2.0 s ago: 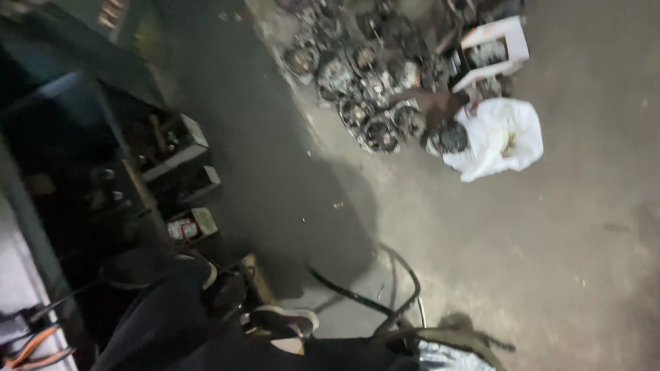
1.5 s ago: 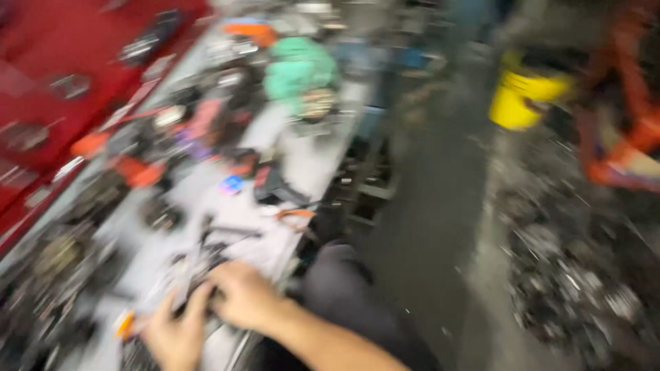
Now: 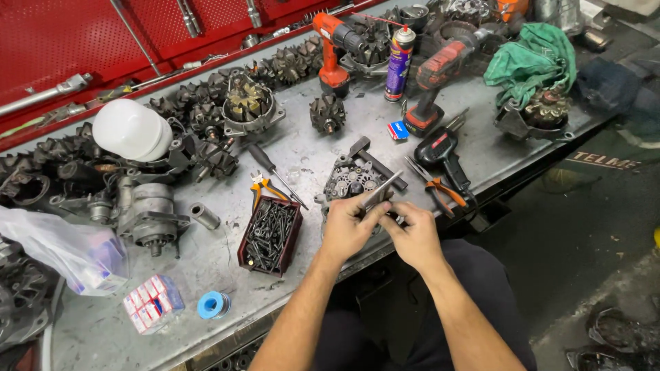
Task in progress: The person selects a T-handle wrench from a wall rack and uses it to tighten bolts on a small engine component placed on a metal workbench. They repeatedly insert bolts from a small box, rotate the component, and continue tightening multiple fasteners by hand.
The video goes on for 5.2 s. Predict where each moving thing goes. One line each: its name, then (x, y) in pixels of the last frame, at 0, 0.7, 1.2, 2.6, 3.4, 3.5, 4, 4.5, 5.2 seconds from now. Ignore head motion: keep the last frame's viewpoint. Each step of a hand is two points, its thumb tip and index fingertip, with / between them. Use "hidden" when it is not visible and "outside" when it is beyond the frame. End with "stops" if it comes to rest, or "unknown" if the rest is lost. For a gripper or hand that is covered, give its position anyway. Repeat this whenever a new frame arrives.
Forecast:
silver T-handle wrench: (379, 198) (388, 193) (387, 197) (421, 179) (398, 168) (400, 174) (383, 182) (394, 183) (392, 185)
silver alternator with exposed rectifier: (353, 188) (353, 188) (353, 188) (359, 199) (356, 198) (355, 201) (348, 196) stops
left hand: (387, 206)/(385, 195) (389, 209)/(382, 196) (390, 208)/(381, 184) (361, 237)/(336, 186) (361, 230)/(344, 181) (358, 232)/(343, 180) (397, 202)/(381, 185) (394, 189)/(380, 182) (392, 191)/(382, 184)
right hand: (379, 216)/(382, 215) (381, 209)/(383, 214) (377, 217)/(381, 210) (410, 189)/(413, 164) (382, 187)/(386, 187) (379, 194)/(386, 195) (383, 196)/(379, 189) (383, 196)/(391, 191) (385, 195)/(388, 194)

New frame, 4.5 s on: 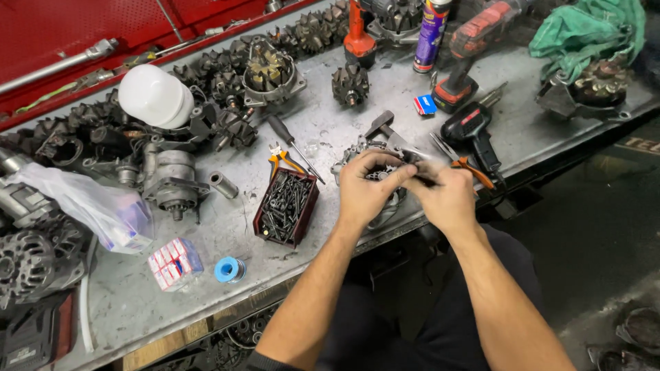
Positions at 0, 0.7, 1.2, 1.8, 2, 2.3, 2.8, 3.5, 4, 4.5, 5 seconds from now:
silver T-handle wrench: (416, 165) (413, 167) (401, 163) (406, 164) (411, 161) (413, 163) (414, 168) (408, 167) (406, 162) (403, 164) (417, 165)
left hand: (415, 172)/(400, 163) (413, 173)/(402, 165) (419, 175)/(400, 166) (419, 174)/(404, 167) (417, 170)/(412, 166) (421, 178)/(408, 167) (422, 182)/(401, 167) (418, 178)/(406, 168) (415, 173)/(408, 162) (410, 174)/(393, 165) (410, 181)/(406, 175)
right hand: (403, 178)/(412, 173) (404, 177)/(408, 176) (404, 173)/(407, 184) (406, 173)/(406, 180) (408, 180)/(407, 188) (407, 185)/(405, 188) (408, 178)/(410, 189) (404, 184)/(398, 169) (401, 185)/(404, 186) (395, 184)/(396, 184) (409, 177)/(403, 184)

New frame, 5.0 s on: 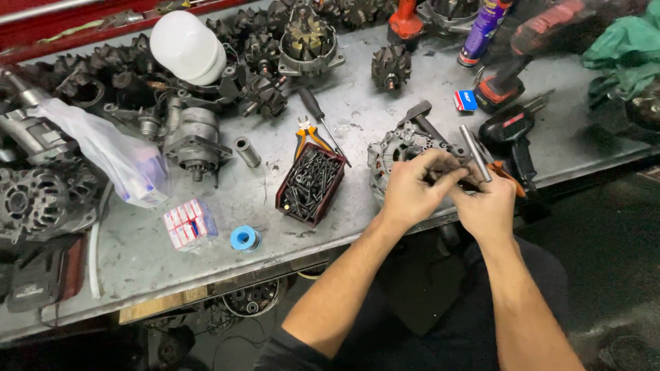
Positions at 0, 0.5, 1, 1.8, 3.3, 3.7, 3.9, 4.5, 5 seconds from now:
silver T-handle wrench: (470, 158) (452, 157) (463, 161) (463, 164) (459, 161) (453, 160) (459, 167) (493, 158) (489, 146)
silver alternator with exposed rectifier: (404, 161) (404, 161) (404, 161) (404, 161) (404, 161) (404, 161) (428, 164) stops
left hand: (462, 174)/(458, 167) (461, 174)/(441, 164) (456, 175)/(431, 187) (377, 164)/(362, 170) (407, 181)/(401, 175) (468, 185)/(451, 170) (453, 190)/(434, 157) (411, 180)/(398, 142) (429, 206)/(399, 130)
right hand: (457, 169)/(449, 176) (454, 169)/(451, 185) (449, 184)/(456, 174) (431, 185)/(441, 175) (438, 180)/(441, 176) (456, 177)/(443, 185) (443, 184)/(446, 177) (474, 168)/(484, 141) (463, 164)/(466, 148)

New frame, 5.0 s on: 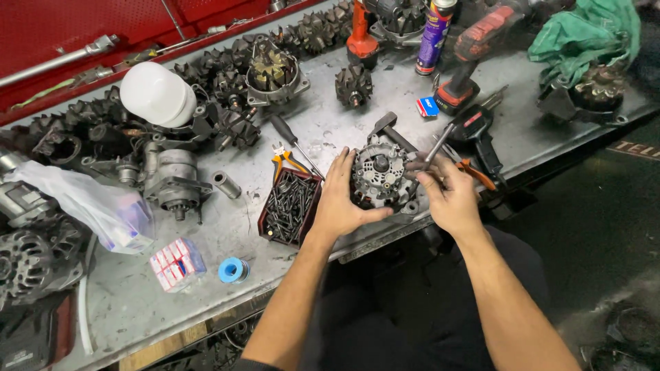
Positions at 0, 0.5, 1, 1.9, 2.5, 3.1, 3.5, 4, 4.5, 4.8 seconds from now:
silver T-handle wrench: (433, 153) (412, 156) (416, 164) (414, 171) (415, 175) (398, 171) (404, 166) (404, 170) (391, 189) hidden
silver alternator with exposed rectifier: (381, 178) (378, 185) (378, 185) (378, 185) (378, 185) (378, 185) (378, 185) (378, 185) (369, 185) (364, 184)
left hand: (391, 215)/(355, 148) (422, 186)/(404, 157) (422, 175)/(405, 166) (422, 183)/(410, 176) (419, 189)/(419, 182) (404, 183)/(395, 178) (408, 180)/(401, 174) (407, 183)/(400, 174) (406, 197)/(400, 186) (411, 196)/(402, 191)
right hand: (414, 172)/(414, 157) (412, 178)/(409, 169) (411, 173)/(410, 183) (408, 198)/(410, 189) (407, 201)/(402, 184) (398, 200)/(401, 189) (400, 194)/(400, 180) (405, 194)/(406, 178) (398, 190)/(396, 173) (401, 178)/(397, 165)

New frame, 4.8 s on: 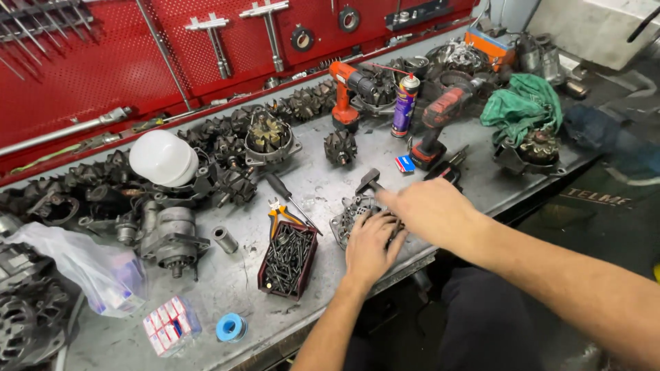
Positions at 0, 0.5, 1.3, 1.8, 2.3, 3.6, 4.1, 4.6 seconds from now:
left hand: (407, 233)/(399, 229) (406, 233)/(398, 227) (407, 234)/(399, 224) (404, 232)/(396, 227) (406, 231)/(399, 225) (399, 239)/(396, 230) stops
right hand: (398, 217)/(393, 206) (390, 211)/(400, 203) (410, 225)/(390, 207) (407, 223)/(403, 219) (411, 218)/(405, 212) (400, 221)/(397, 205) (395, 218)/(391, 209) (392, 222)/(393, 215)

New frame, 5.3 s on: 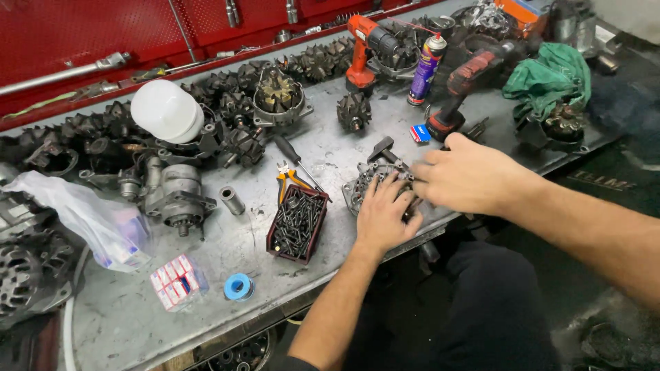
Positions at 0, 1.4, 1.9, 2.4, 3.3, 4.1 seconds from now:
silver T-handle wrench: hidden hidden hidden hidden (393, 181) (420, 193)
left hand: (417, 210)/(412, 195) (410, 206)/(408, 195) (411, 211)/(409, 194) (409, 214)/(409, 190) (394, 244)/(389, 179) (384, 232)/(374, 177)
right hand: (427, 195)/(429, 184) (425, 186)/(415, 187) (422, 198)/(409, 195) (412, 197)/(402, 198) (400, 186)/(410, 183) (425, 178)/(427, 173)

